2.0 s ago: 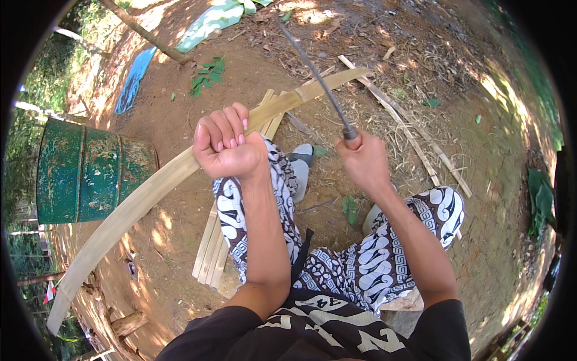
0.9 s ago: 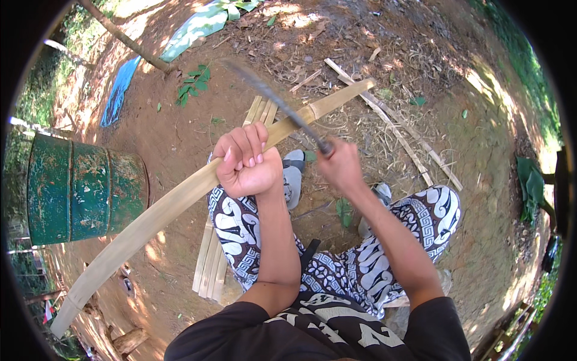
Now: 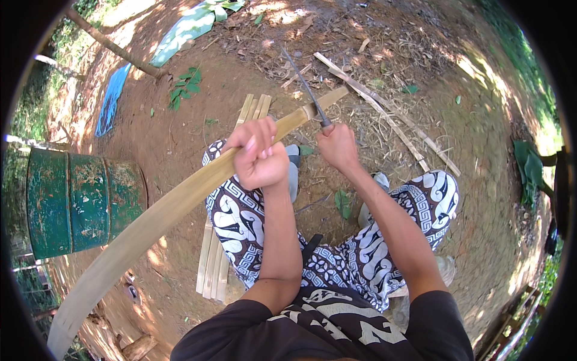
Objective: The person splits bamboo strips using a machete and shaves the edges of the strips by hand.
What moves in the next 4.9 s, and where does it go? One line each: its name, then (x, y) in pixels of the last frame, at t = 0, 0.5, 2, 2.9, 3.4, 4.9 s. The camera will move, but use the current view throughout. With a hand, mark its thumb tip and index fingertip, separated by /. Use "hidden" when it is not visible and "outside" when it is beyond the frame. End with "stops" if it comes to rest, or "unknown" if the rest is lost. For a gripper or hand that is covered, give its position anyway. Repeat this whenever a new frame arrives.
long bamboo strip: (221, 168) (249, 133) (304, 142) (301, 140) stops
machete with red handle: (307, 88) (391, 82) (357, 130) (355, 127) (367, 135) (347, 122)
left hand: (247, 139)/(251, 154) (276, 114)/(275, 135) (335, 142)/(324, 150) (334, 149)/(320, 151) (331, 141)/(320, 148) (328, 138)/(319, 147)
right hand: (324, 132)/(327, 140) (383, 128)/(388, 135) (352, 174)/(350, 182) (355, 175)/(352, 179) (357, 172)/(355, 177) (352, 169)/(349, 174)

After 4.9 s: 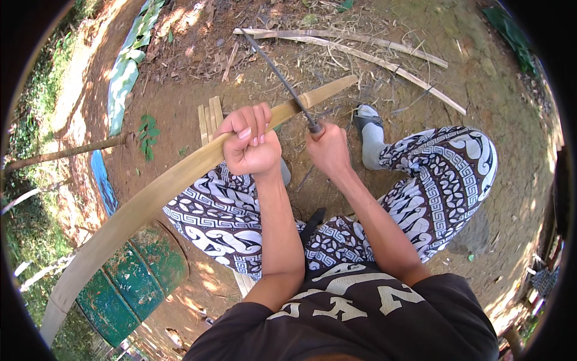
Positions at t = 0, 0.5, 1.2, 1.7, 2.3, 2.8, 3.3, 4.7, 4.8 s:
long bamboo strip: (212, 154) (214, 157) (209, 157) (209, 156) (219, 150) (209, 140) (204, 143) (210, 151) (216, 148)
machete with red handle: (283, 82) (285, 81) (306, 82) (306, 75) (334, 91) (350, 90) (352, 91) (311, 94) (354, 103)
left hand: (241, 130)/(244, 143) (244, 135)/(244, 147) (236, 130)/(239, 145) (248, 159)/(239, 149) (255, 156)/(241, 143) (240, 145)/(231, 139) (232, 147)/(224, 142) (246, 155)/(234, 144) (252, 154)/(239, 141)
right hand: (318, 128)/(318, 134) (318, 127)/(318, 135) (319, 127)/(320, 137) (334, 135)/(345, 142) (351, 124)/(354, 134) (359, 124)/(365, 128) (365, 117)/(366, 119) (338, 136)/(339, 140) (359, 134)/(359, 137)

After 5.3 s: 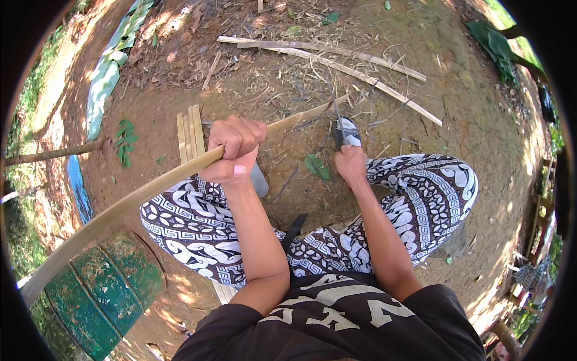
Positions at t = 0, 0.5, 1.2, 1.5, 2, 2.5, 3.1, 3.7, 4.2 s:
long bamboo strip: (202, 161) (190, 157) (185, 152) (180, 155) (179, 147) (186, 145) (201, 155) (186, 153) (179, 156)
machete with red handle: (339, 117) (338, 103) (346, 106) (371, 103) (333, 85) (291, 101) (319, 111) (316, 111) (314, 102)
left hand: (239, 169)/(223, 156) (223, 165)/(214, 155) (215, 157)/(208, 151) (207, 158)/(202, 153) (180, 119)/(194, 126) (195, 123)/(219, 132) (232, 131)/(229, 155) (214, 133)/(214, 154) (203, 137)/(206, 159)
right hand: (341, 152)/(342, 155) (347, 141)/(348, 147) (352, 129)/(353, 130) (359, 124)/(361, 126) (343, 116)/(343, 123) (311, 150)/(315, 153) (325, 143)/(327, 149) (326, 138)/(327, 142) (334, 135)/(336, 139)

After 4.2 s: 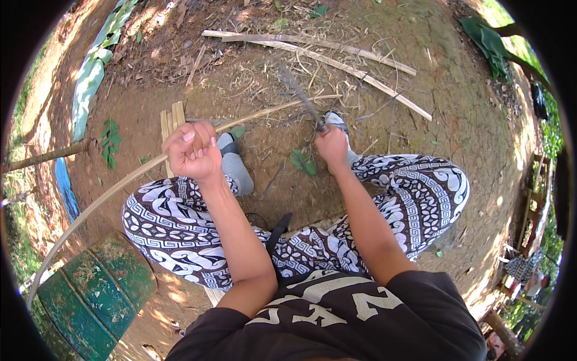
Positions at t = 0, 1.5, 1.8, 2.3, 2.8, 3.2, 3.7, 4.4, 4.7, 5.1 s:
long bamboo strip: (160, 159) (154, 163) (162, 155) (163, 155) (162, 156) (176, 157) (180, 159) (153, 153) (155, 93) (220, 36)
machete with red handle: (304, 97) (338, 99) (339, 97) (352, 102) (300, 84) (240, 92) (253, 92) (343, 56) (410, 61) (423, 66)
left hand: (185, 138)/(189, 161) (169, 136)/(178, 161) (180, 127)/(187, 151) (182, 128)/(190, 152) (190, 128)/(194, 151) (215, 131)/(214, 148) (217, 132)/(216, 150) (122, 143)/(143, 148) (111, 118)/(127, 98) (167, 74)/(184, 52)
right hand: (324, 132)/(326, 136) (356, 119)/(360, 124) (356, 119)/(359, 123) (357, 122)/(360, 124) (321, 115)/(325, 118) (282, 140)/(287, 143) (294, 137)/(296, 138) (333, 110)/(343, 123) (362, 93)/(366, 110) (369, 91)/(366, 101)

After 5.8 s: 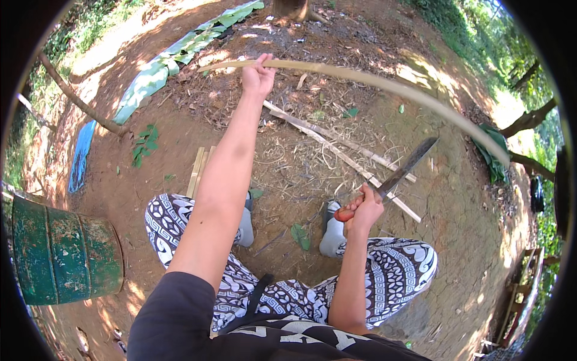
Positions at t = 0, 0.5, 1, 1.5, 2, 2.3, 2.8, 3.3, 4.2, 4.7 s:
long bamboo strip: (347, 74) (327, 138) (309, 168) (284, 157) (200, 175) (173, 198) (161, 232) (211, 211) (204, 208) (199, 211)
machete with red handle: (401, 171) (400, 169) (354, 136) (350, 110) (327, 133) (299, 142) (228, 172) (268, 168) (293, 175) (288, 189)
left hand: (267, 67)/(264, 54) (290, 84)/(291, 69) (301, 95)/(298, 87) (327, 124)/(326, 120) (209, 149)/(227, 156) (176, 179)/(191, 187) (173, 210)/(188, 226) (183, 220)/(185, 238) (174, 230)/(172, 240) (147, 239)/(146, 250)
right hand: (367, 184)/(364, 191) (374, 182)/(366, 190) (315, 185)/(316, 188) (315, 166)/(310, 172) (304, 183)/(310, 201) (283, 198)/(291, 212) (246, 225)/(257, 231) (275, 216)/(280, 220) (299, 205)/(303, 208) (293, 214)/(297, 215)

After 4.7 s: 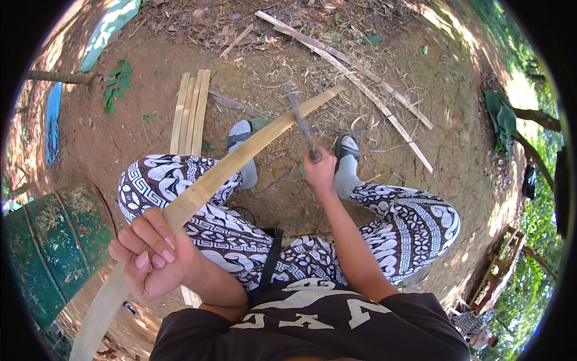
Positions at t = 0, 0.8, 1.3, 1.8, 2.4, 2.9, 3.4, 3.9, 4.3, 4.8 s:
long bamboo strip: (203, 188) (199, 184) (190, 196) (161, 275) (162, 268) (147, 262) (196, 192) (223, 159) (204, 168) (161, 212)
machete with red handle: (302, 123) (336, 110) (302, 89) (224, 148) (294, 118) (337, 116) (334, 110) (280, 112) (314, 104) (292, 88)
left hand: (139, 261)/(142, 268) (131, 232)/(130, 220) (132, 266)/(143, 243) (198, 289)/(173, 265) (198, 285)/(173, 260) (178, 280)/(159, 254) (164, 271)/(147, 247) (146, 257)/(133, 245) (145, 254)/(131, 240) (134, 252)/(126, 232)
right hand: (308, 154)/(312, 154) (331, 144)/(332, 149) (309, 148)/(318, 155) (291, 214)/(301, 212) (324, 177)/(332, 179) (345, 154)/(349, 157) (339, 145)/(342, 147) (303, 160)/(312, 162) (327, 144)/(332, 146) (312, 150)/(323, 155)

